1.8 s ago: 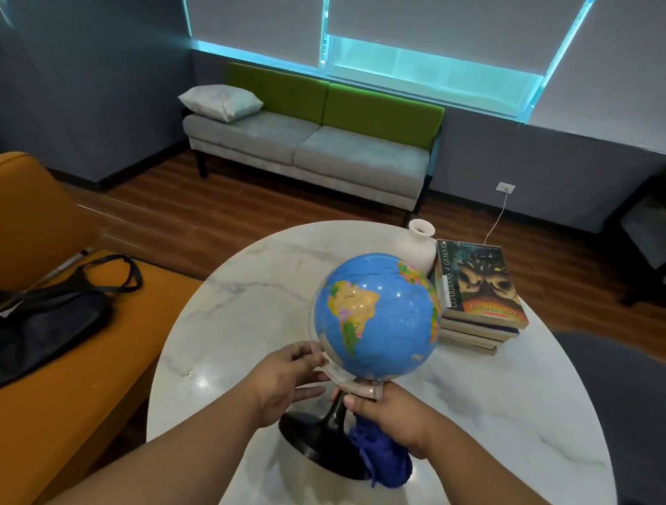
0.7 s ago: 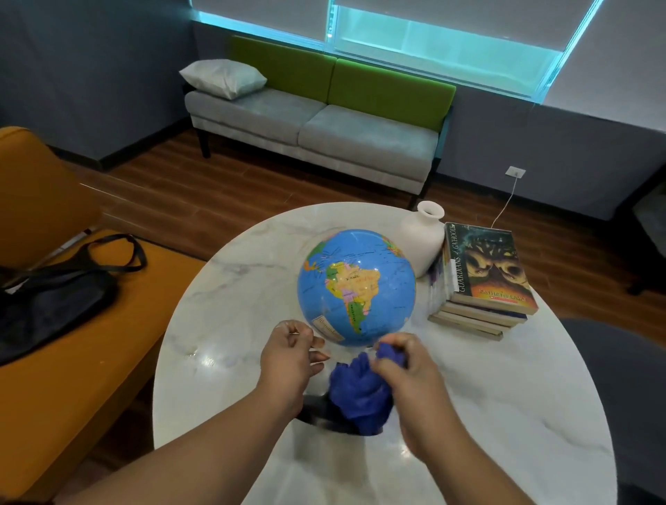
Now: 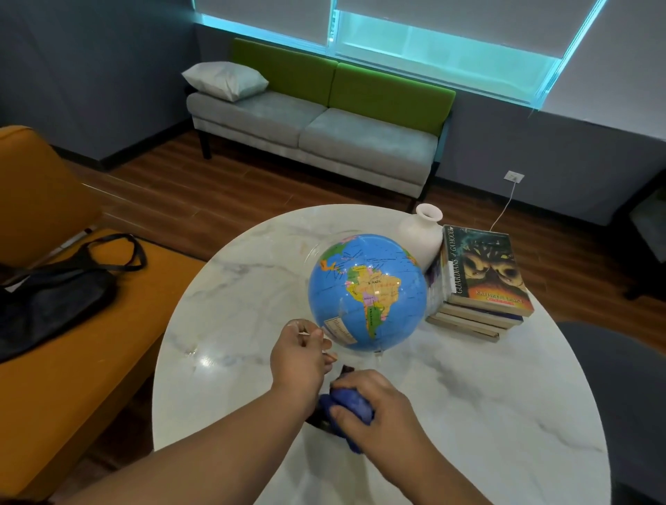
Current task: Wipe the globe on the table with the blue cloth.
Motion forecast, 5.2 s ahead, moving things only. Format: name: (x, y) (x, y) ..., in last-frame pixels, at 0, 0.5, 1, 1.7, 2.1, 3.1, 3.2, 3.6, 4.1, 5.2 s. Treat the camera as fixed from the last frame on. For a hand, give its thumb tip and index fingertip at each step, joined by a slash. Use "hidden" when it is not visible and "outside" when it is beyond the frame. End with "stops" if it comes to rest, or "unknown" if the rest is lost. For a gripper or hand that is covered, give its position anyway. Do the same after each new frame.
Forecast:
blue desk globe on black stand: (367, 293) (370, 293) (381, 300) (383, 342) (388, 343) (389, 335) (388, 335) (392, 341) (397, 353) (417, 377)
blue cloth: (350, 409) (341, 421) (359, 426) (400, 318) (396, 314) (419, 317) (406, 330) (419, 304) (389, 318) (446, 329)
left hand: (315, 328)/(318, 331) (314, 332)/(317, 334) (317, 327)/(321, 330) (340, 333)/(329, 341) (346, 337)/(336, 346) (354, 330)/(349, 329) (353, 328)/(348, 328) (359, 339)/(347, 340) (361, 351)/(354, 353) (369, 370)/(360, 368)
right hand: (329, 412)/(326, 394) (331, 427)/(321, 404) (347, 434)/(334, 413) (393, 309)/(385, 289) (403, 307)/(395, 294) (414, 310)/(410, 300) (398, 331)/(391, 316) (414, 293)/(410, 289) (382, 308)/(376, 304) (436, 322)/(430, 316)

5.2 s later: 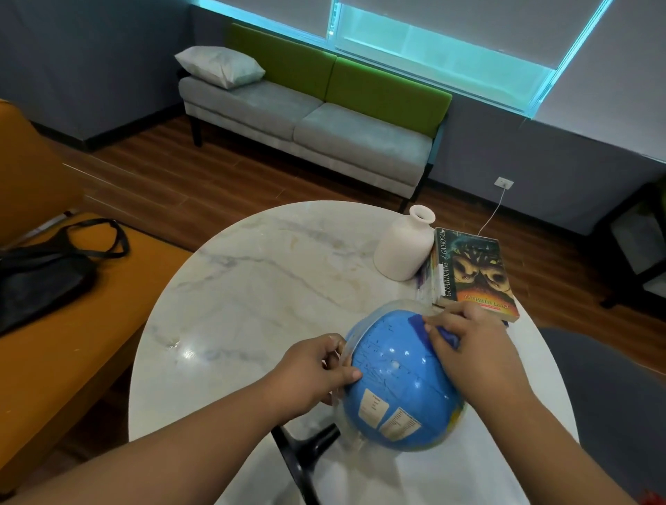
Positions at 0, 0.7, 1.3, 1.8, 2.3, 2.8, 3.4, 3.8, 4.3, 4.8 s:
blue desk globe on black stand: (404, 379) (391, 368) (356, 352) (367, 357) (394, 370) (393, 366) (401, 363) (412, 377) (431, 405) (431, 408)
blue cloth: (435, 332) (467, 368) (425, 371) (427, 383) (463, 368) (393, 352) (433, 374) (415, 322) (500, 403) (434, 391)
left hand: (356, 371)/(347, 368) (350, 358)/(334, 362) (332, 340)/(315, 344) (325, 324)/(318, 325) (340, 344)/(330, 344) (367, 344)/(360, 338) (372, 345)/(366, 338) (384, 360)/(372, 345) (386, 370)/(375, 364) (392, 375)/(378, 375)
right hand: (425, 324)/(419, 319) (458, 340)/(453, 339) (424, 369)/(407, 333) (422, 388)/(394, 331) (466, 333)/(464, 324) (395, 342)/(392, 335) (385, 413)/(376, 412) (407, 309)/(402, 311) (485, 371)/(475, 364) (421, 383)/(415, 376)

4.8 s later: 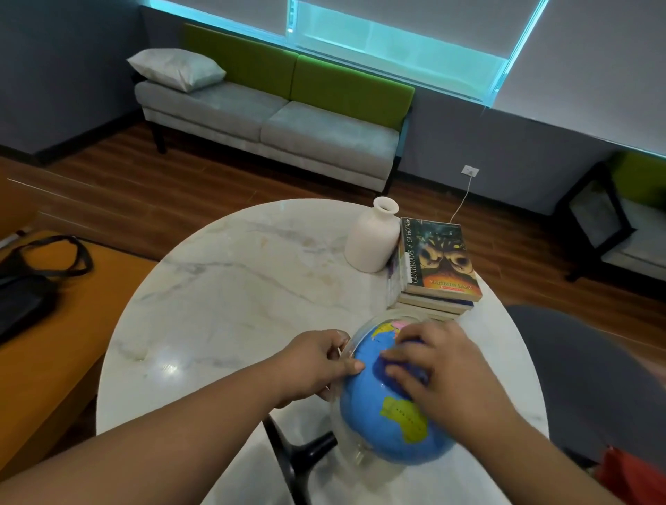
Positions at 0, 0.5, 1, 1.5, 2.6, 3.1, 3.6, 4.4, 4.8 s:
blue desk globe on black stand: (401, 390) (326, 315) (294, 312) (319, 315) (329, 314) (331, 322) (355, 332) (370, 331) (364, 332)
blue cloth: (401, 374) (422, 353) (338, 357) (401, 350) (325, 341) (334, 298) (403, 325) (379, 336) (360, 321)
left hand: (362, 363)/(348, 365) (298, 303)/(274, 310) (293, 314)/(263, 328) (264, 308)/(261, 314) (296, 301)/(294, 299) (312, 316)/(298, 318) (312, 311)/(301, 316) (329, 323)/(324, 326) (332, 324)/(329, 325)
right hand: (388, 368)/(382, 361) (415, 319)/(407, 318) (334, 338)/(308, 284) (400, 316)/(388, 283) (320, 348)/(307, 336) (316, 300)/(323, 284) (386, 313)/(381, 297) (333, 389)/(326, 375) (345, 327)/(343, 311)

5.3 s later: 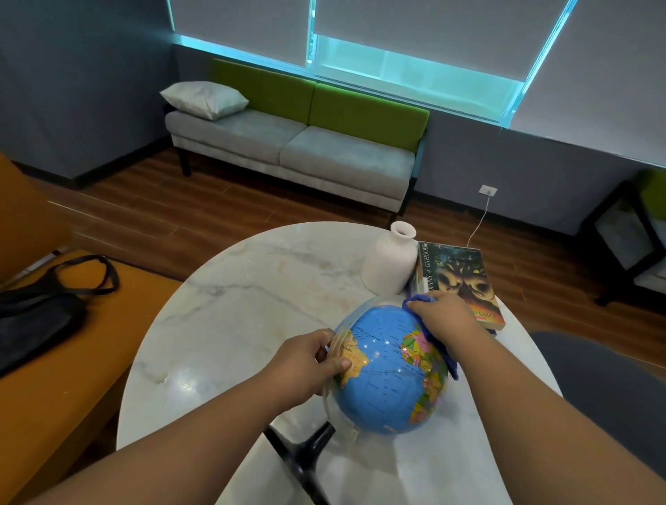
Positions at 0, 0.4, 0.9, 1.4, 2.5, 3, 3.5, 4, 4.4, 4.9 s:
blue desk globe on black stand: (389, 368) (387, 366) (382, 368) (393, 368) (346, 298) (318, 299) (299, 334) (298, 336) (298, 330) (296, 330)
blue cloth: (431, 328) (391, 310) (382, 303) (406, 398) (394, 398) (377, 399) (312, 423) (268, 436) (295, 439) (305, 446)
left hand: (345, 361)/(340, 360) (344, 359)/(340, 358) (343, 360)/(337, 358) (348, 372)/(340, 363) (285, 339)/(278, 333) (262, 346)/(259, 337) (227, 361)/(240, 350) (214, 308)/(221, 295) (212, 305)/(225, 297) (211, 309)/(226, 304)
right hand: (410, 300)/(413, 308) (375, 301)/(376, 304) (372, 300)/(372, 300) (363, 432)/(359, 427) (398, 364)/(413, 328) (379, 368)/(380, 344) (315, 413)/(314, 399) (269, 449)/(270, 451) (297, 432)/(291, 417) (308, 447)/(285, 433)

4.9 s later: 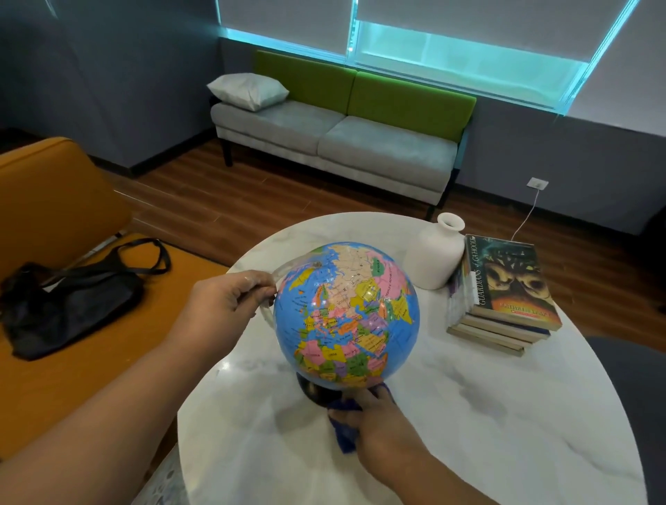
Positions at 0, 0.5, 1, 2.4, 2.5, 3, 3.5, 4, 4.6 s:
blue desk globe on black stand: (347, 315) (350, 313) (359, 255) (382, 206) (383, 205) (376, 196) stops
blue cloth: (348, 428) (453, 371) (455, 371) (458, 385) (460, 385) (463, 376) (460, 384) (464, 385) (445, 381)
left hand: (267, 291)/(281, 287) (276, 298)/(281, 285) (287, 242)/(288, 239) (359, 158)/(363, 154) (363, 156)/(367, 154) (351, 148)/(356, 151) (353, 145)/(351, 143) (347, 153)/(349, 133) (344, 324)/(352, 319)
right hand: (351, 430)/(328, 414) (434, 329)/(451, 355) (448, 329)/(446, 341) (457, 351)/(453, 360) (460, 353)/(454, 360) (462, 344)/(457, 349) (459, 353)/(455, 358) (463, 354)/(458, 357) (443, 345)/(440, 349)

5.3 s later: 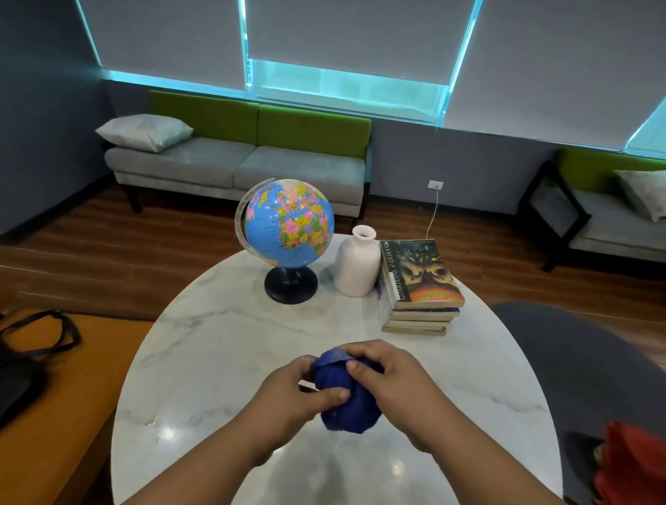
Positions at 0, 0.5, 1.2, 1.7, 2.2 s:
blue cloth: (347, 394) (345, 413) (519, 383) (550, 373) (554, 413)
left hand: (348, 394)/(338, 369) (337, 374)/(348, 376) (450, 366)/(456, 362) (437, 357)/(443, 355) (433, 359)/(439, 357)
right hand: (349, 360)/(334, 348) (349, 396)/(346, 346) (509, 349)/(491, 330) (550, 349)/(546, 344) (554, 384)/(537, 368)

